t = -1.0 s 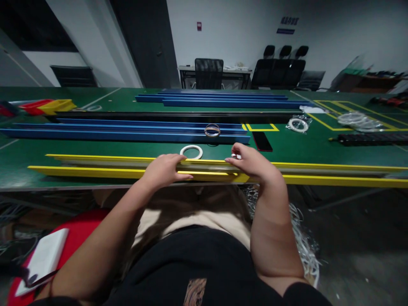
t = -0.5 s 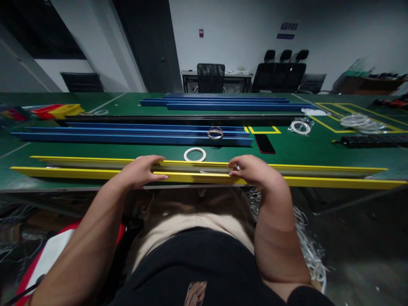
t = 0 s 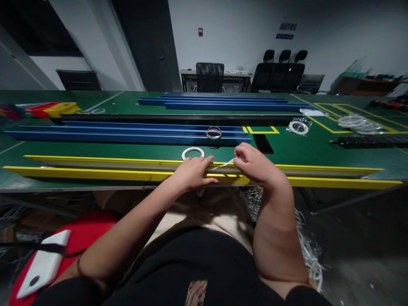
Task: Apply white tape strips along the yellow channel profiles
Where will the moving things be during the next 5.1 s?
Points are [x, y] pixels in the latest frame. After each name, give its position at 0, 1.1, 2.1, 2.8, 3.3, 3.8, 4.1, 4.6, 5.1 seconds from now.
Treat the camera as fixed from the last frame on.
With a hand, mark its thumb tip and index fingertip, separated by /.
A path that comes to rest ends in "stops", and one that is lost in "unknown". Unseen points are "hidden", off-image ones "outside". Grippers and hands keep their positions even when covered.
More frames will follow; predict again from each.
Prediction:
long yellow channel profile: [201, 172] [170, 172] [170, 172] [125, 169] [125, 169] [129, 169] [122, 169] [109, 171] [110, 169]
white tape backing strip: [231, 162] [226, 171] [241, 150] [229, 168] [234, 159] [240, 164] [242, 168] [235, 159] [240, 158]
left hand: [216, 181]/[214, 157] [181, 179]/[177, 161] [228, 182]/[218, 168] [175, 177]/[171, 161] [193, 178]/[192, 151] [229, 183]/[225, 155] [212, 182]/[210, 156] [189, 180]/[189, 159] [205, 181]/[205, 156]
right hand: [235, 159]/[235, 161] [225, 174]/[222, 171] [244, 153]/[236, 152] [235, 169]/[226, 168] [239, 155]/[235, 154] [230, 168]/[231, 166] [235, 173]/[235, 172] [237, 159]/[242, 162] [235, 160]/[244, 158]

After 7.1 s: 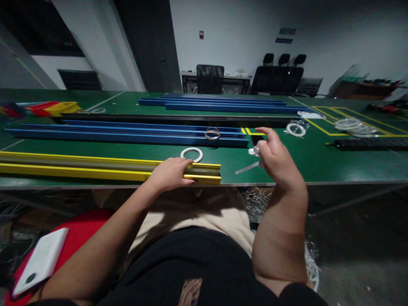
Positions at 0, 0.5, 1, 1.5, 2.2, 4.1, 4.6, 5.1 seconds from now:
long yellow channel profile: [102, 168] [103, 169] [102, 168] [101, 168] [99, 167] [46, 26] [190, 59] [237, 167]
white tape backing strip: [254, 155] [302, 150] [302, 181] [287, 203] hidden hidden hidden hidden
left hand: [194, 181]/[195, 163] [194, 181]/[194, 163] [193, 181]/[194, 162] [193, 181]/[194, 162] [192, 178]/[195, 162] [61, 68]/[105, 101] [161, 114]/[164, 129] [200, 164]/[194, 167]
right hand: [260, 143]/[254, 131] [297, 154]/[307, 164] [331, 163]/[334, 149] [340, 153]/[346, 149] [209, 161]/[214, 154] [191, 183]/[168, 173] [178, 63]/outside [234, 177]/[233, 155]

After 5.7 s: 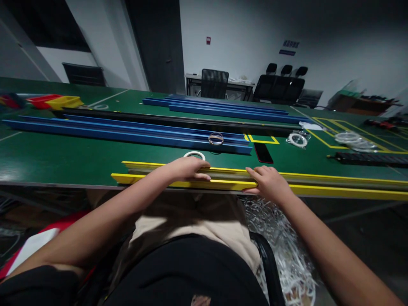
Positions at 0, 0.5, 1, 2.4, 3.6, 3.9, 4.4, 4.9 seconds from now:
long yellow channel profile: [268, 181] [295, 182] [298, 180] [275, 179] stops
left hand: [208, 180]/[208, 171] [197, 183]/[195, 167] [194, 160]/[195, 159] [192, 173]/[192, 174] [196, 173]/[197, 173] [188, 176]/[200, 175] [192, 173]/[190, 172] [193, 173]/[191, 172]
right hand: [246, 189]/[247, 170] [260, 171]/[258, 171] [208, 167]/[203, 170] [201, 169]/[200, 173] [203, 173]/[202, 174] [213, 171]/[199, 171] stops

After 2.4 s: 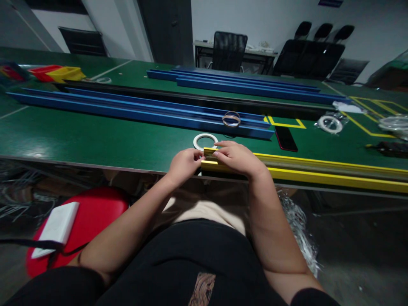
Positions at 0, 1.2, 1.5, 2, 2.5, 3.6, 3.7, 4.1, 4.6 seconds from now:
long yellow channel profile: [309, 172] [311, 172] [313, 172] [312, 171] [310, 171] [317, 171] [317, 171] [332, 174] [328, 175]
white tape backing strip: hidden hidden hidden hidden hidden [214, 155] [214, 154] [237, 153] [262, 160]
left hand: [205, 158]/[204, 158] [209, 158]/[210, 158] [199, 161]/[213, 160] [204, 157]/[201, 156] [205, 158]/[203, 157] [212, 153]/[212, 153] [211, 151]/[211, 151] [242, 171]/[232, 154] [229, 172]/[216, 155]
right hand: [215, 154]/[213, 158] [217, 158]/[215, 160] [228, 157]/[212, 156] [227, 157]/[213, 157] [225, 157]/[214, 157] [219, 156]/[215, 158] [219, 156]/[216, 158] [239, 149]/[238, 150] [270, 140]/[270, 145]

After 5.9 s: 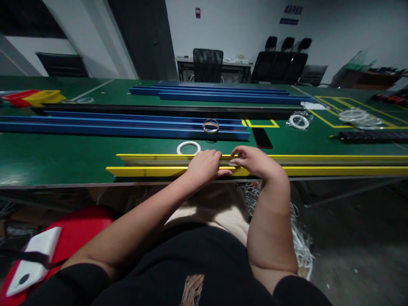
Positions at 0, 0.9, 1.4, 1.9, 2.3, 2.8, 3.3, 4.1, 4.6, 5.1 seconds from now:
long yellow channel profile: [258, 166] [223, 169] [219, 169] [218, 169] [193, 170] [174, 169] [174, 170] [148, 169] [119, 169] [120, 171]
white tape backing strip: [233, 162] [239, 152] [253, 155] [239, 162] [248, 159] [237, 155] [241, 161] [252, 154] [231, 168] [235, 159]
left hand: [233, 173]/[221, 159] [168, 171]/[167, 155] [231, 177]/[224, 160] [232, 176]/[224, 160] [193, 176]/[190, 157] [169, 175]/[167, 156] [233, 179]/[224, 158] [197, 178]/[192, 157] [160, 177]/[159, 157] [194, 184]/[197, 151]
right hand: [232, 160]/[233, 155] [239, 143]/[248, 150] [240, 159]/[242, 154] [233, 170]/[230, 163] [235, 166]/[244, 167] [241, 150]/[246, 153] [234, 165]/[234, 162] [248, 154]/[241, 153] [224, 174]/[224, 174] [237, 154]/[239, 158]

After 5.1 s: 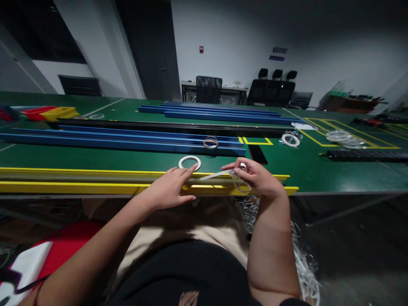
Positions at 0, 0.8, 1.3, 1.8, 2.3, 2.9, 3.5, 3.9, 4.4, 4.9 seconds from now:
long yellow channel profile: [127, 182] [132, 183] [116, 181] [116, 182] [126, 182] [109, 181] [105, 181] [104, 180] stops
white tape backing strip: [232, 173] [239, 168] [225, 176] [246, 166] [258, 165] [273, 180] [292, 193] hidden hidden hidden
left hand: [194, 196]/[197, 165] [215, 193]/[208, 177] [185, 190]/[184, 173] [211, 190]/[209, 175] [217, 191]/[217, 175] [187, 188]/[188, 171] [188, 188]/[189, 172] [189, 187]/[190, 172] [203, 164]/[203, 162] [191, 162]/[188, 159]
right hand: [234, 169]/[236, 172] [229, 172]/[232, 170] [225, 177]/[217, 175] [244, 164]/[243, 166] [245, 166]/[253, 165] [278, 149]/[277, 156] [297, 165]/[296, 166] [259, 154]/[255, 153] [208, 165]/[208, 167] [209, 161]/[207, 162]

